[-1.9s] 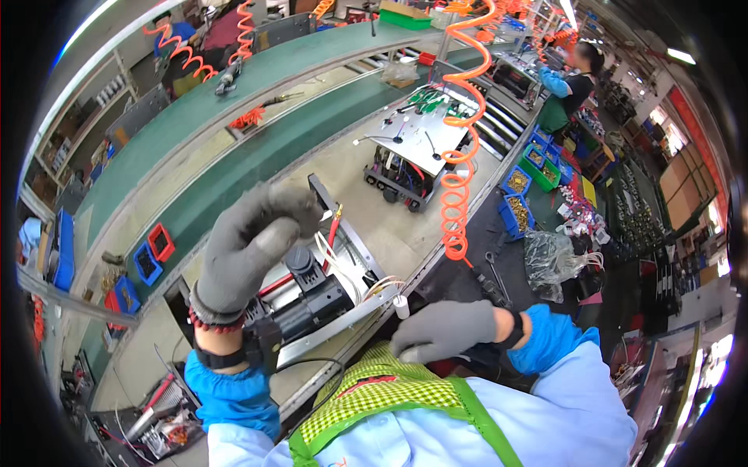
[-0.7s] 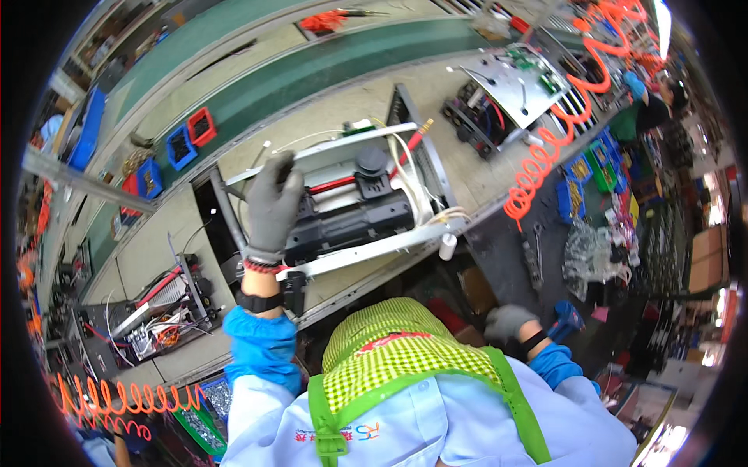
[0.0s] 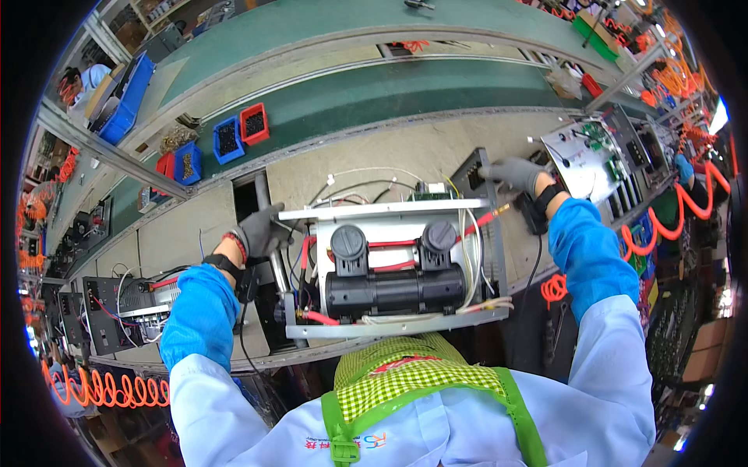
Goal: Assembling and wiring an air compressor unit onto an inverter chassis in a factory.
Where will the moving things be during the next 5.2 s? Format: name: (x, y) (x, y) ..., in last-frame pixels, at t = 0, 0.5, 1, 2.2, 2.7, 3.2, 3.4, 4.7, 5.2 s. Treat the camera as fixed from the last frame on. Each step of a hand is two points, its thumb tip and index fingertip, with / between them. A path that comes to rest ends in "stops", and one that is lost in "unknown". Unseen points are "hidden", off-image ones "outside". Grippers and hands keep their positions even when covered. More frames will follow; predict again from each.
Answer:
metal inverter chassis with circuit boards and compressor: (392, 259) (388, 264) (374, 214) (374, 199) (369, 206) stops
dark gray pneumatic screwdriver: hidden hidden hidden (550, 333) (513, 347) (389, 447) (313, 455) hidden (680, 339)
small brass screw: hidden hidden hidden hidden hidden hidden hidden (290, 363) (499, 246)
left hand: (276, 208)/(289, 229) (267, 224)/(268, 229) (278, 285)/(273, 269) (264, 277)/(267, 270) (295, 376)/(293, 372) (260, 448)/(256, 446) (259, 439)/(257, 439) (263, 357)/(291, 361) (456, 215)/(470, 217)
right hand: (481, 174)/(488, 174) (478, 172)/(483, 175) (501, 194)/(507, 179) (537, 340)/(553, 320) (510, 346)/(507, 321) (485, 365)/(432, 336) (390, 397)/(341, 341) outside (597, 308)/(635, 231)

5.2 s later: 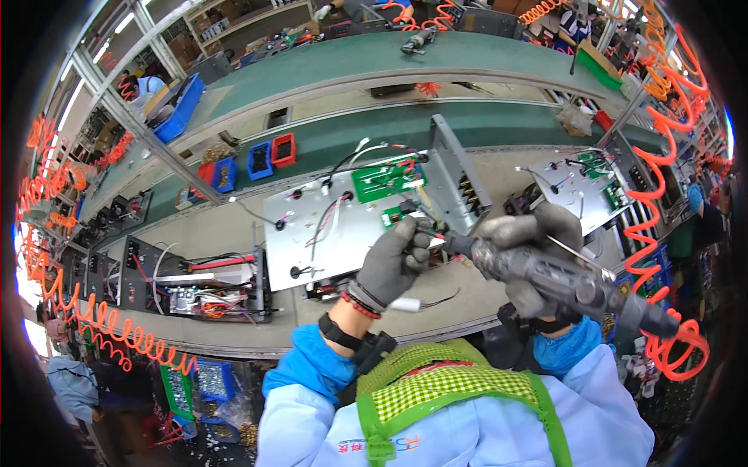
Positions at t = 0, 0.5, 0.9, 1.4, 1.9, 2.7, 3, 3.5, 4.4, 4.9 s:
metal inverter chassis with circuit boards and compressor: (356, 222) (356, 222) (356, 222) (356, 222) (356, 222) (356, 222) (356, 222) (356, 222) (356, 222) (383, 224)
dark gray pneumatic screwdriver: (555, 278) (557, 165) (539, 148) (532, 143) (527, 144) (513, 132) (491, 114) (475, 123) (456, 126) (605, 264)
beige conveyor pallet board: (321, 309) (321, 309) (321, 309) (321, 309) (321, 309) (321, 309) (321, 309) (321, 309) (321, 309) (399, 281)
small brass screw: (418, 230) (444, 149) (440, 144) (442, 158) (439, 162) hidden hidden hidden hidden hidden
left hand: (401, 214)/(421, 220) (427, 191)/(421, 197) (447, 176)/(451, 180) (445, 175)/(439, 178) (442, 175)/(436, 177) (443, 179)/(439, 179) (436, 184)/(436, 183) (431, 197)/(430, 195) (435, 198)/(432, 192) (288, 247)/(271, 231)
right hand: (507, 287)/(544, 205) (521, 158)/(539, 111) (510, 146)/(527, 100) (499, 144)/(513, 100) (493, 146)/(503, 103) (477, 136)/(488, 101) (450, 135)/(457, 102) (443, 148)/(444, 119) (435, 157)/(434, 136) (556, 298)/(566, 256)

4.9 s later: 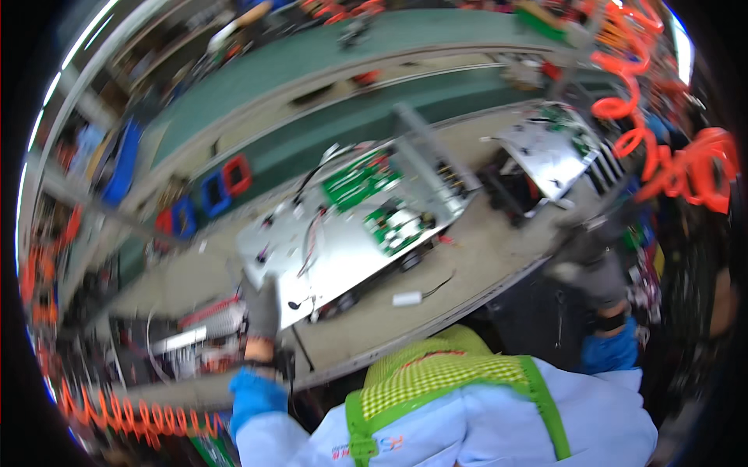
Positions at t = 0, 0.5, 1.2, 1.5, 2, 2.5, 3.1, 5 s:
metal inverter chassis with circuit boards and compressor: (356, 228) (358, 220) (483, 156) (492, 148) stops
dark gray pneumatic screwdriver: (598, 231) (521, 344) hidden hidden hidden hidden hidden hidden
beige conveyor pallet board: (392, 286) (396, 281) (442, 226) (442, 239) hidden hidden hidden hidden
left hand: (268, 279)/(247, 267) (284, 278)/(265, 264) (428, 295)/(422, 268) (343, 403)/(335, 391) outside outside outside outside
right hand: (557, 274)/(559, 229) (516, 362)/(528, 352) (509, 331)/(513, 318) (451, 327)/(449, 312) (269, 459)/(259, 452) outside outside outside

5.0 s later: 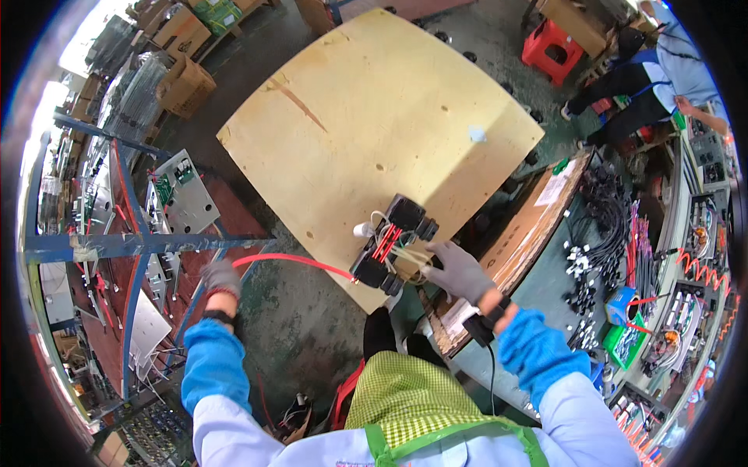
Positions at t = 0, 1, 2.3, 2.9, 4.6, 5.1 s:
black air compressor with red hose and white wires: (393, 244) (405, 237) (472, 441) outside (500, 405) (517, 383)
left hand: (229, 273)/(224, 269) (402, 252)/(396, 248) (425, 425)/(420, 399) outside (493, 394)/(491, 385) (508, 345)/(511, 334)
right hand: (426, 266)/(432, 243) (437, 262)/(432, 263) outside (424, 456)/(448, 420) outside outside

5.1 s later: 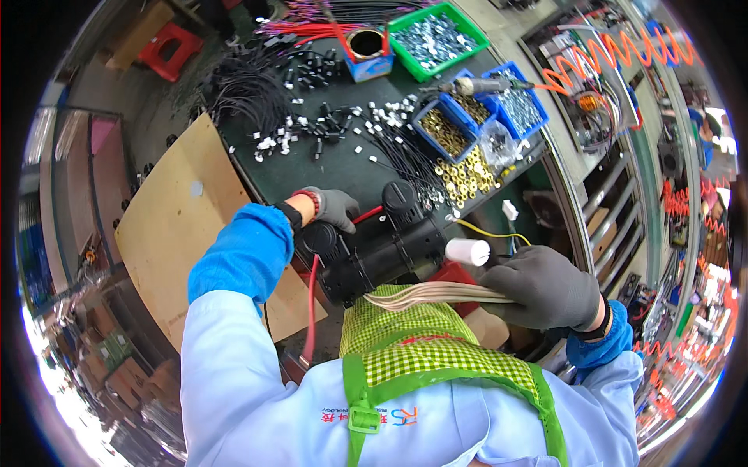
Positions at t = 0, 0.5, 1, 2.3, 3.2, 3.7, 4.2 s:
silver and black pneumatic driver: (477, 85) (477, 85) (477, 85) (529, 150) (459, 323) (458, 321) (452, 311)
black rubber mounting feet: hidden hidden hidden (305, 141) (401, 285) (433, 261) (429, 255)
left hand: (353, 233)/(355, 216) (267, 211)/(263, 204) (328, 166)/(320, 140) (285, 132)/(298, 114) (399, 276)/(403, 256) (437, 268)/(440, 272) (436, 257)/(438, 263)
right hand: (492, 312)/(482, 285) (360, 179)/(353, 162) (402, 145)/(397, 108) (551, 179)/(526, 153) (464, 365)/(466, 330) (457, 351)/(463, 327) (451, 341)/(458, 317)

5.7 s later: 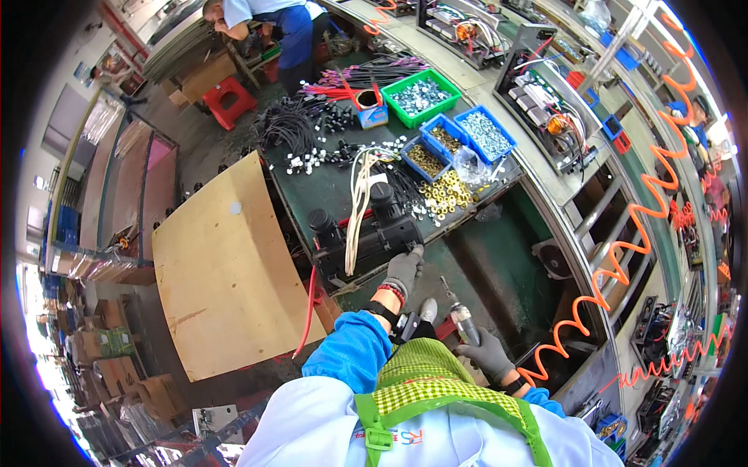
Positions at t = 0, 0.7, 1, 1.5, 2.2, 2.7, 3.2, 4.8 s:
silver and black pneumatic driver: (464, 323) (456, 327) (436, 325) (439, 323) (437, 321) (436, 315) stops
left hand: (417, 248)/(420, 262) (215, 283)/(216, 284) (262, 268)/(266, 261) (395, 265)/(403, 274) (422, 268)/(422, 276) (420, 264)/(419, 271) (412, 268)/(416, 264) (403, 276)/(406, 272)
right hand: (460, 348)/(467, 336) (457, 356)/(471, 339) (439, 358)/(449, 337) (437, 357)/(447, 342) (430, 340)/(440, 332) (431, 333)/(440, 327) stops

